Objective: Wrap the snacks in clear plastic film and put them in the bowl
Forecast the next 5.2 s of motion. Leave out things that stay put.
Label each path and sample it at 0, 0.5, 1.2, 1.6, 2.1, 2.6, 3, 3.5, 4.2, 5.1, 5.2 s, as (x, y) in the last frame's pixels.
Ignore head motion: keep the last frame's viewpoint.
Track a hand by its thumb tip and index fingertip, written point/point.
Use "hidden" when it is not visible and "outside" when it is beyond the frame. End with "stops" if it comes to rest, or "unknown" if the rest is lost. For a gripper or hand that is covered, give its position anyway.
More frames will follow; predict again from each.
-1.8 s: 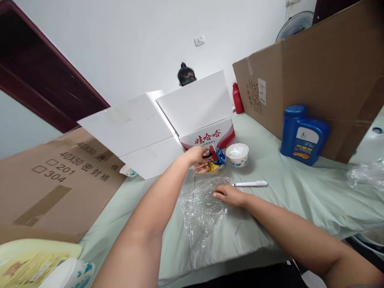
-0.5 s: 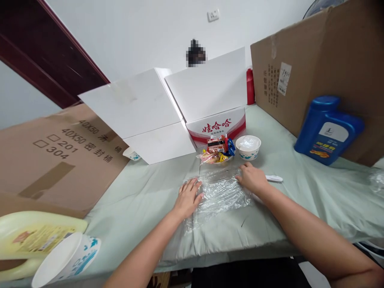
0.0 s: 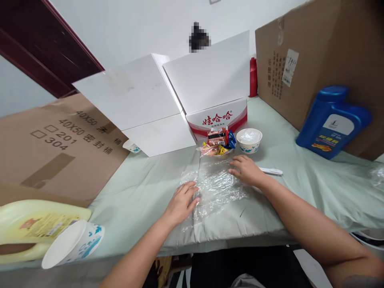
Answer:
clear plastic film sheet: (215, 190) (212, 191) (211, 188) (209, 189) (214, 185) (205, 189) (209, 187) (204, 184) (206, 188) stops
left hand: (197, 200)/(200, 193) (186, 215)/(186, 219) (186, 186)/(183, 183) (172, 180)/(171, 176) (216, 200)/(216, 184) (183, 195)/(183, 183) (183, 211)/(191, 208) (176, 199)/(178, 198) (176, 193)/(177, 193) (173, 189)/(172, 185) (175, 189)/(177, 185)
right hand: (229, 173)/(228, 166) (235, 188)/(233, 191) (234, 174)/(233, 166) (233, 173)/(233, 165) (232, 168)/(230, 161) (221, 193)/(217, 175) (224, 180)/(221, 168) (234, 189)/(232, 190) (231, 180)/(231, 182) (233, 183)/(234, 176) (234, 183)/(234, 177)

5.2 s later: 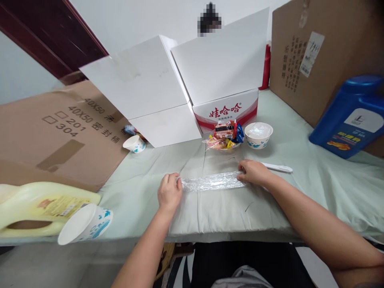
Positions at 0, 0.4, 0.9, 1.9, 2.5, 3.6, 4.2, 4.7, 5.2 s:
clear plastic film sheet: (211, 182) (215, 184) (238, 203) (238, 180) (237, 180) (231, 176) (229, 173) (235, 176) (237, 177)
left hand: (180, 180)/(182, 176) (212, 191)/(213, 182) (239, 219)/(244, 215) (235, 182)/(230, 173) (237, 186)/(233, 172) (230, 182)/(221, 169) (222, 177)/(229, 176) (221, 181)/(231, 185) (232, 185)/(236, 185)
right hand: (239, 177)/(240, 171) (237, 184)/(241, 181) (234, 187)/(229, 188) (235, 169)/(235, 161) (233, 168)/(233, 160) (231, 170)/(229, 162) (237, 187)/(234, 190) (236, 169)/(237, 169) (238, 167)/(238, 164)

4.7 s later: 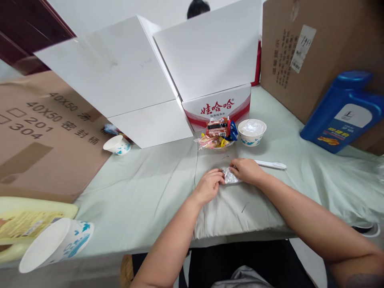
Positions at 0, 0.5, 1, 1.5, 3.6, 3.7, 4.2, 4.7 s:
clear plastic film sheet: (230, 176) (232, 176) (224, 174) (257, 119) hidden hidden hidden hidden
clear bowl of red, blue and yellow snacks: (218, 134) (218, 134) (218, 134) (218, 134) hidden hidden (267, 102) (265, 99)
left hand: (215, 182)/(226, 185) (227, 185)/(231, 185) (217, 177)/(222, 175) stops
right hand: (231, 168)/(231, 169) (232, 167)/(233, 163) (232, 180)/(227, 179) (259, 126)/(256, 122) unknown

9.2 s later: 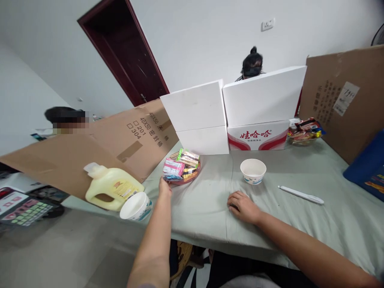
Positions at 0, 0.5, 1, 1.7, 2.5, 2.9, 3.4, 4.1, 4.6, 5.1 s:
empty paper cup with blue pattern: (253, 171) (253, 171) (253, 171) (253, 171) (253, 171) (253, 171) (253, 171) (281, 179) (286, 164) (286, 164)
pink translucent plastic bowl: (183, 172) (207, 172) (209, 172) (198, 165) (201, 158) (220, 153) (247, 148) (245, 163) stops
white utility knife: (301, 194) (301, 194) (301, 194) (301, 194) (301, 194) (301, 194) (301, 194) (301, 194) (301, 194) (309, 198)
blue snack packet: (172, 178) (200, 178) (201, 178) (199, 194) (206, 196) (206, 196) (206, 196) (206, 196) (206, 196) (209, 194)
pink snack packet: (173, 167) (198, 168) (200, 168) (191, 180) (196, 184) stops
green wafer packet: (189, 158) (214, 157) (217, 155) (186, 162) (174, 178) stops
yellow snack packet: (189, 170) (216, 170) (218, 170) (202, 165) (199, 168) stops
left hand: (165, 170)/(164, 170) (193, 175)/(190, 171) (189, 173)/(191, 171) (178, 174)/(177, 170) (188, 175)/(182, 174) (188, 177)/(184, 176) (188, 177)/(184, 176) (188, 177)/(185, 176) (185, 178)/(183, 177) (209, 199)/(205, 192)
right hand: (231, 207)/(228, 207) (225, 166)/(222, 169) (222, 166)/(222, 166) (194, 158)/(200, 147) (202, 163)/(199, 147) (223, 156)/(230, 141) (252, 144)/(261, 135) (272, 163)/(271, 162) (299, 159)/(302, 160) (321, 208)/(313, 200)

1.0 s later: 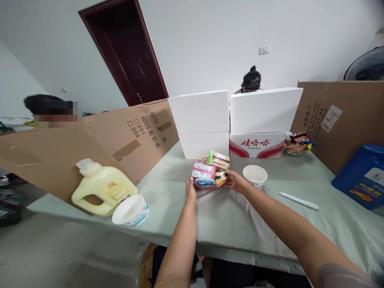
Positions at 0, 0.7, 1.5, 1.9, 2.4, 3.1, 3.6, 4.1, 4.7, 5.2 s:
empty paper cup with blue pattern: (255, 176) (255, 176) (255, 176) (255, 176) (255, 176) (281, 184) (284, 172) stops
pink translucent plastic bowl: (211, 176) (201, 169) (205, 162) (225, 158) (250, 154) (246, 169) stops
white utility knife: (299, 201) (299, 201) (299, 201) (299, 201) (299, 201) (299, 201) (299, 201) (305, 204) (273, 204) (298, 205)
blue snack packet: (204, 182) (202, 199) (207, 201) (207, 201) (207, 201) (207, 201) (207, 201) (211, 199) (253, 207) (254, 206)
clear plastic film wrapper: hidden hidden (207, 201) (207, 201) (207, 201) (207, 201) (207, 201) (211, 199) (253, 207) (254, 205)
pink snack packet: (203, 171) (194, 183) (199, 188) stops
green wafer packet: (219, 160) (187, 165) (173, 182) stops
yellow snack packet: (220, 174) (204, 169) (202, 172) stops
left hand: (191, 177)/(192, 175) (180, 177)/(178, 173) (188, 179)/(183, 178) (188, 181)/(184, 180) (188, 181)/(184, 180) (189, 181)/(185, 180) (186, 182)/(184, 180) (211, 204)/(207, 197) (247, 215)/(246, 200) (246, 214)/(248, 208)
right hand: (226, 170)/(225, 171) (199, 161)/(204, 150) (206, 167)/(203, 151) (227, 160)/(234, 146) (255, 150)/(262, 144) (272, 170)/(271, 169) (296, 167)/(297, 168) (317, 213)/(309, 205) (287, 206)/(279, 201) (300, 207)/(295, 204)

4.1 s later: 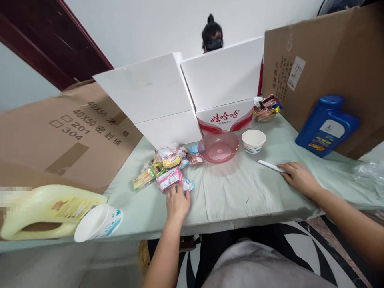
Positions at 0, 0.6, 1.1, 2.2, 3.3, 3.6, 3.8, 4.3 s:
pink translucent plastic bowl: (218, 147) (218, 147) (218, 147) (218, 147) (222, 139) stops
white utility knife: (272, 166) (241, 176) (264, 170) (277, 171) stops
blue snack packet: (187, 185) (227, 183) (227, 182) (229, 173) (230, 181) stops
clear plastic film wrapper: (187, 185) (227, 182) (227, 180) (223, 172) (222, 179) (229, 174) (228, 175) (228, 185)
left hand: (187, 190)/(182, 184) (222, 190)/(219, 178) (221, 191)/(222, 184) (211, 174)/(210, 176) (215, 156)/(214, 153) (225, 177)/(229, 173) (226, 182)/(222, 174) (229, 209)/(232, 209)
right hand: (281, 172)/(276, 167) (253, 175)/(247, 172) (267, 172)/(263, 169) (244, 162)/(241, 160) (234, 166)/(233, 162) (234, 167)/(232, 167) (235, 166)/(233, 167) (242, 157)/(241, 159)

